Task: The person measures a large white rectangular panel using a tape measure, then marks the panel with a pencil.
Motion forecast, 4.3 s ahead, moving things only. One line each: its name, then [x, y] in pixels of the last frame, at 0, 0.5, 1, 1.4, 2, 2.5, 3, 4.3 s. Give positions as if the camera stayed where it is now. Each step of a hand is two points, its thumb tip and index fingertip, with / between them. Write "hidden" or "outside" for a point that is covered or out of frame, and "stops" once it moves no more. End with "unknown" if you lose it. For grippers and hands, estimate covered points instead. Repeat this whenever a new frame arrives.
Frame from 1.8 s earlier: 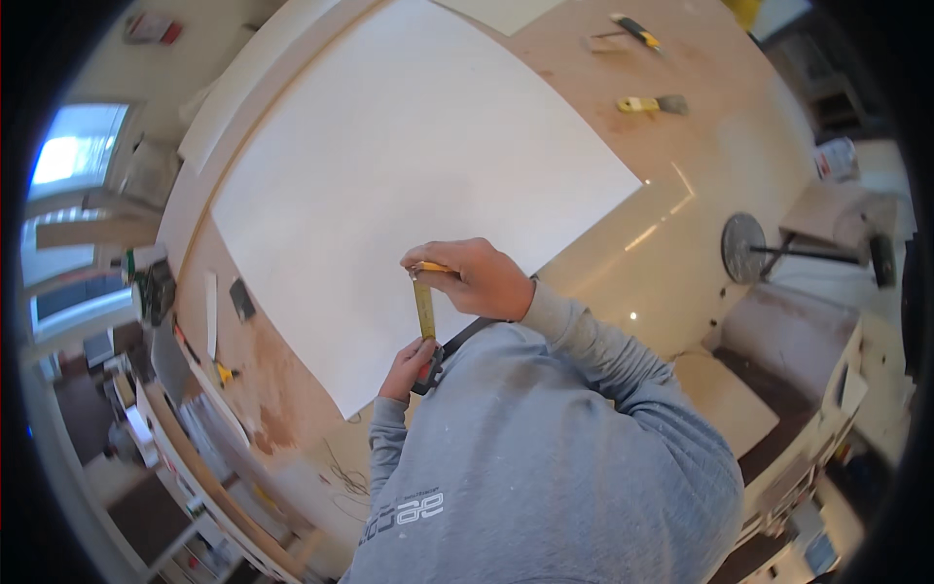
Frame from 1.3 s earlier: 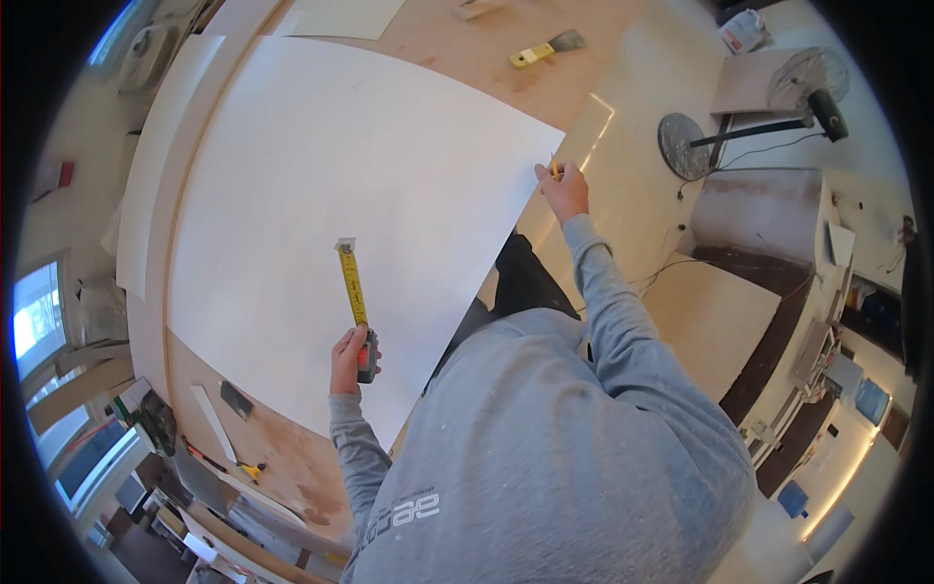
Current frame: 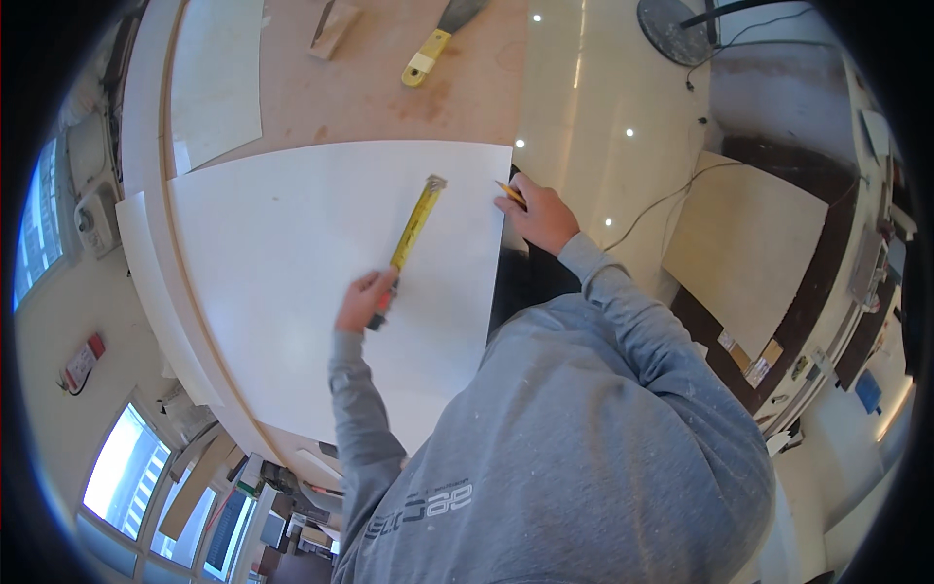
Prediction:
tape measure with green case and yellow blade: [382, 305] [360, 168] [368, 150] [332, 150] [269, 153] [260, 158] [217, 162] [218, 165]
yellow pencil: [511, 193] [580, 183] [587, 187] [585, 132] [538, 154] [533, 154] [533, 151] [526, 174]
left hand: [392, 267]/[392, 283] [396, 170]/[363, 182] [391, 157]/[357, 159] [362, 152]/[320, 147] [296, 157]/[260, 164] [287, 161]/[253, 168] [240, 163]/[216, 161] [372, 173]/[346, 139]
right hand: [504, 196]/[520, 191] [580, 187]/[579, 180] [586, 189]/[588, 183] [571, 140]/[564, 146] [517, 161]/[533, 174] [521, 159]/[538, 170] [525, 161]/[541, 172] [511, 171]/[529, 171]

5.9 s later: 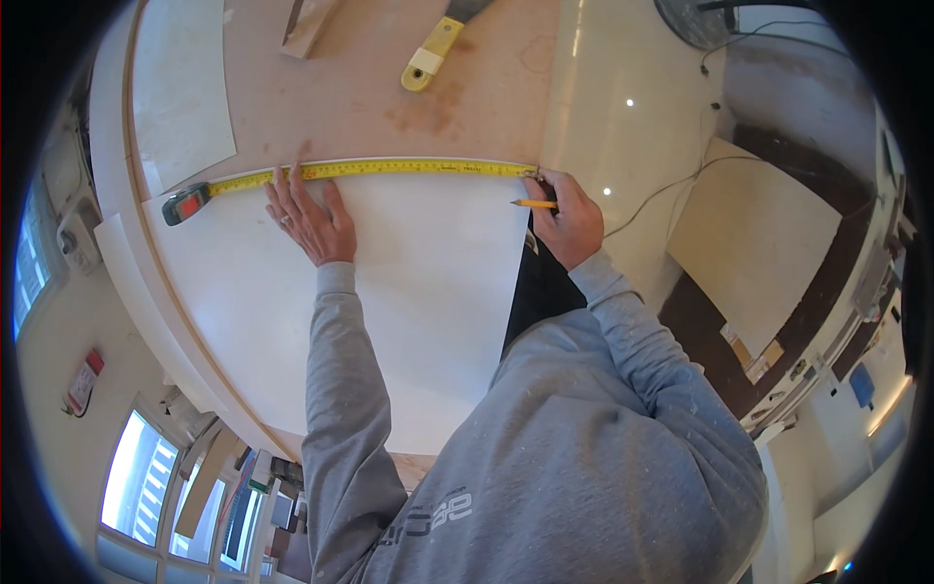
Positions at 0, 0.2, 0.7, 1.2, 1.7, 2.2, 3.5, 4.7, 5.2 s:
yellow pencil: [536, 203] [527, 200] [533, 195] [542, 185] [542, 181] [558, 184] [524, 63] [575, 189] [584, 180]
right hand: [527, 182]/[542, 169] [530, 185]/[545, 186] [533, 185]/[548, 187] [540, 185]/[549, 179] [537, 183]/[554, 178] [545, 181]/[561, 177] [529, 96]/[515, 67] [541, 196]/[565, 181] [549, 191]/[562, 171]

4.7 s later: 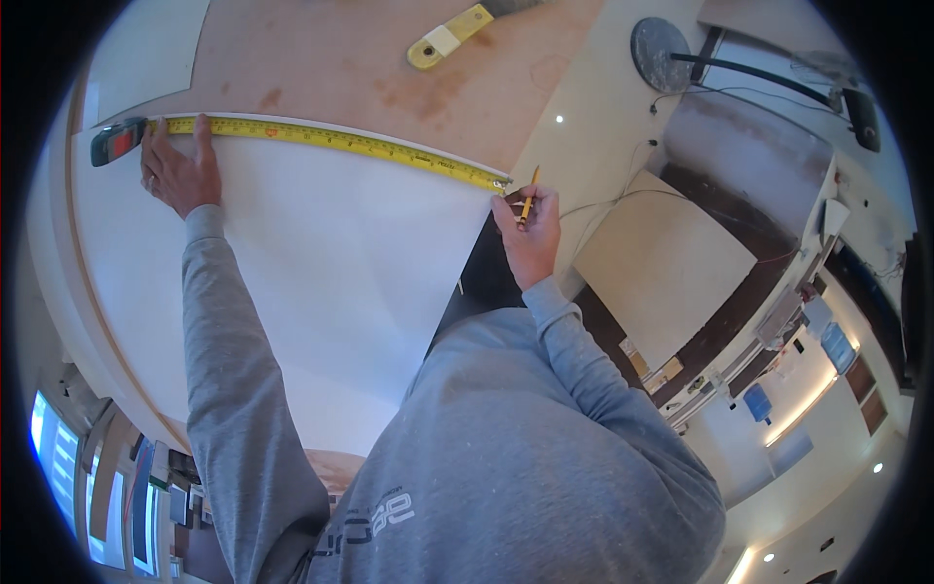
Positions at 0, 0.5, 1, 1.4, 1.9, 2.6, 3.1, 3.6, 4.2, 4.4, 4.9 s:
tape measure with green case and yellow blade: [118, 142] [126, 131] [122, 137] [129, 133] [131, 133] [136, 133] [140, 132] [140, 132] [140, 132] [141, 131] hidden
yellow pencil: [528, 200] [543, 194] [545, 173] [443, 81] [243, 98] [228, 98] stops
right hand: [494, 201]/[520, 191] [504, 198]/[525, 182] [514, 200]/[532, 175] [422, 89]/[410, 67] [226, 104]/[225, 93] [216, 106]/[205, 101] stops

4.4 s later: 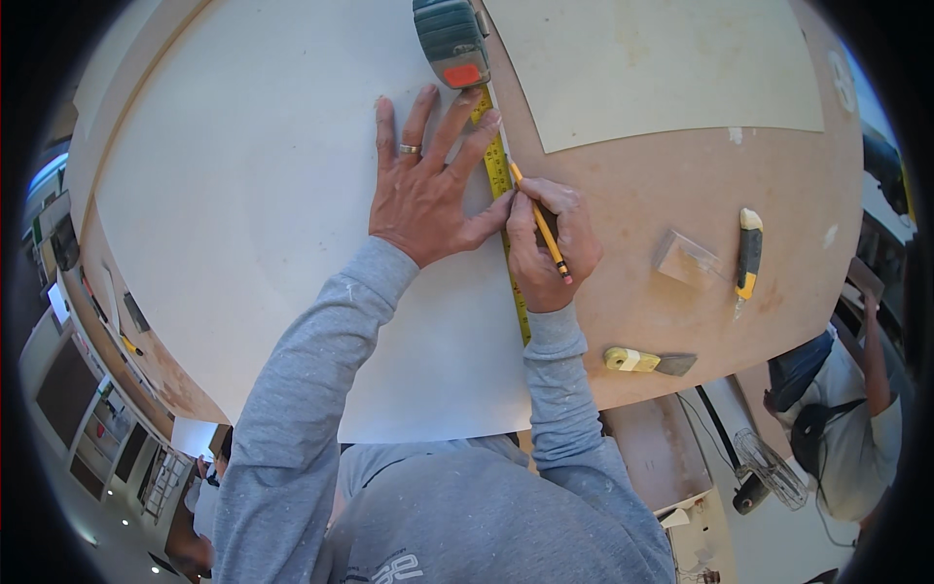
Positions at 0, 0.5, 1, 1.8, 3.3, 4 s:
tape measure with green case and yellow blade: [452, 42] hidden hidden [447, 37] [223, 457] [244, 485]
yellow pencil: [539, 218] [540, 218] [538, 218] [582, 223] [408, 492] [301, 514]
right hand: [527, 189]/[531, 179] [526, 192]/[532, 182] [523, 191]/[529, 181] [582, 194]/[586, 180] [398, 486]/[402, 491] [301, 513]/[297, 511]

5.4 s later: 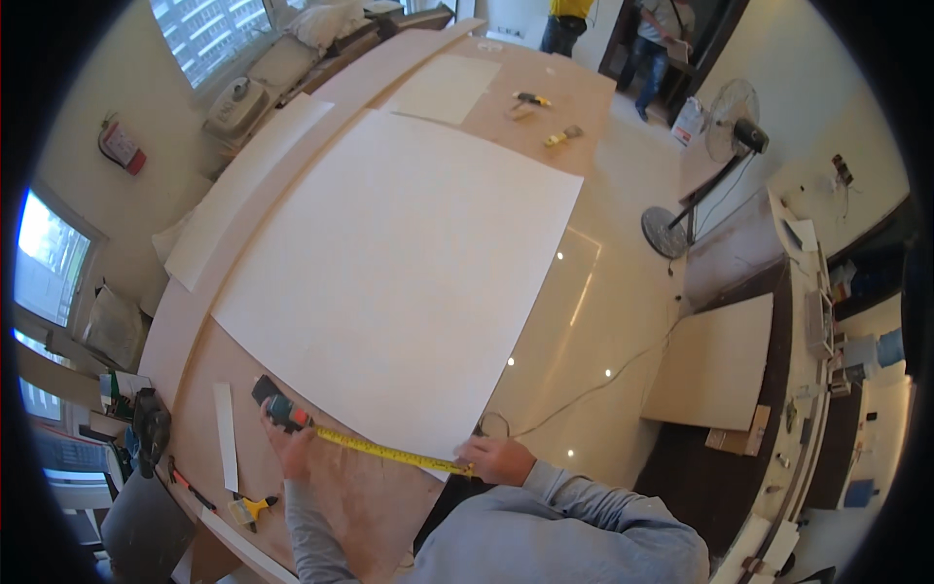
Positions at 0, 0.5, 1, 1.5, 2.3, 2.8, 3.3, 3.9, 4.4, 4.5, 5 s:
tape measure with green case and yellow blade: [286, 415] [294, 361] [293, 369] [297, 364] [298, 362] [292, 366] [284, 365] [265, 355] [242, 350] [251, 334] [241, 320]
yellow pencil: [470, 463] [483, 470] [457, 489] [474, 467] [479, 464] [481, 471] [479, 463] [479, 463] [473, 471] [482, 465] [483, 464]
left hand: [308, 428]/[271, 394] [312, 376]/[284, 338] [309, 381]/[283, 346] [316, 377]/[287, 342] [320, 374]/[287, 343] [313, 377]/[280, 347] [305, 375]/[275, 348] [286, 362]/[255, 337] [258, 356]/[235, 334] [267, 343]/[245, 320] [253, 327]/[233, 308]
right hand: [461, 467]/[458, 452] [470, 460]/[474, 449] [454, 485]/[454, 471] [462, 469]/[466, 467] [464, 466]/[470, 470] [465, 469]/[472, 475] [465, 466]/[473, 470] [468, 467]/[475, 473] [459, 469]/[465, 466] [469, 469]/[476, 465] [471, 466]/[477, 465]

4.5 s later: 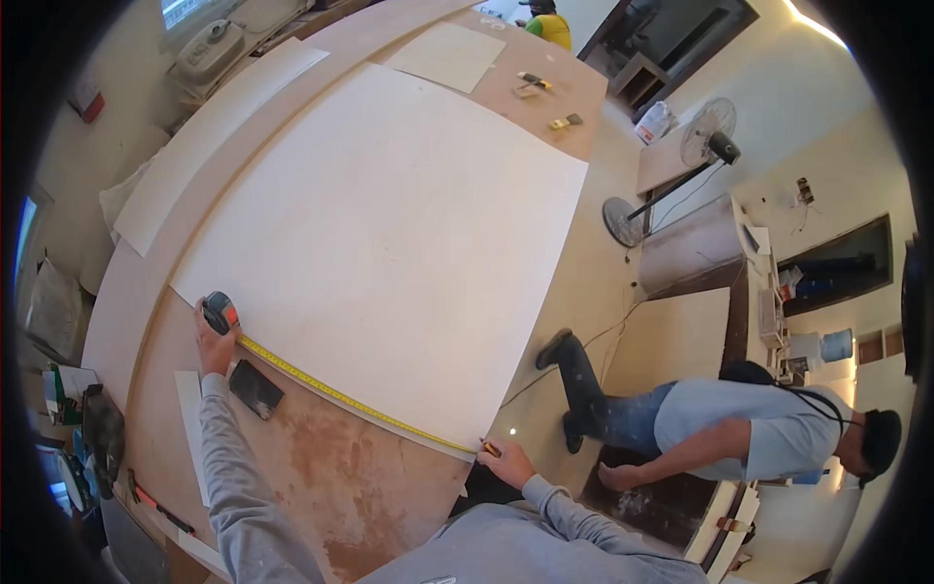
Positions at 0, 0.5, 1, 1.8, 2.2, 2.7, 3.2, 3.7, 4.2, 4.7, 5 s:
tape measure with green case and yellow blade: [220, 312] [208, 294] [214, 288] [202, 308] [216, 300] [220, 296] [206, 298] [215, 300] stops
yellow pencil: [490, 448] [492, 447] [504, 438] [498, 444] [497, 448] [501, 450] [495, 448] [500, 453] [506, 458] [475, 412] [355, 360]
left hand: [235, 324]/[207, 295] [216, 305]/[192, 281] [244, 329]/[235, 328] [242, 319]/[237, 314] [231, 307]/[227, 304] [237, 318]/[231, 307] [228, 311]/[219, 302] [231, 313]/[224, 303] [241, 313]/[230, 301] [237, 317]/[229, 308] [236, 322]/[229, 314]
right hand: [479, 453]/[483, 449] [481, 450]/[485, 449] [490, 447]/[493, 445] [489, 448]/[493, 450] [485, 451]/[489, 453] [487, 454]/[493, 455] [484, 452]/[489, 453] [486, 458]/[489, 455] [493, 459]/[497, 455] [467, 397]/[464, 402] [348, 356]/[348, 365]

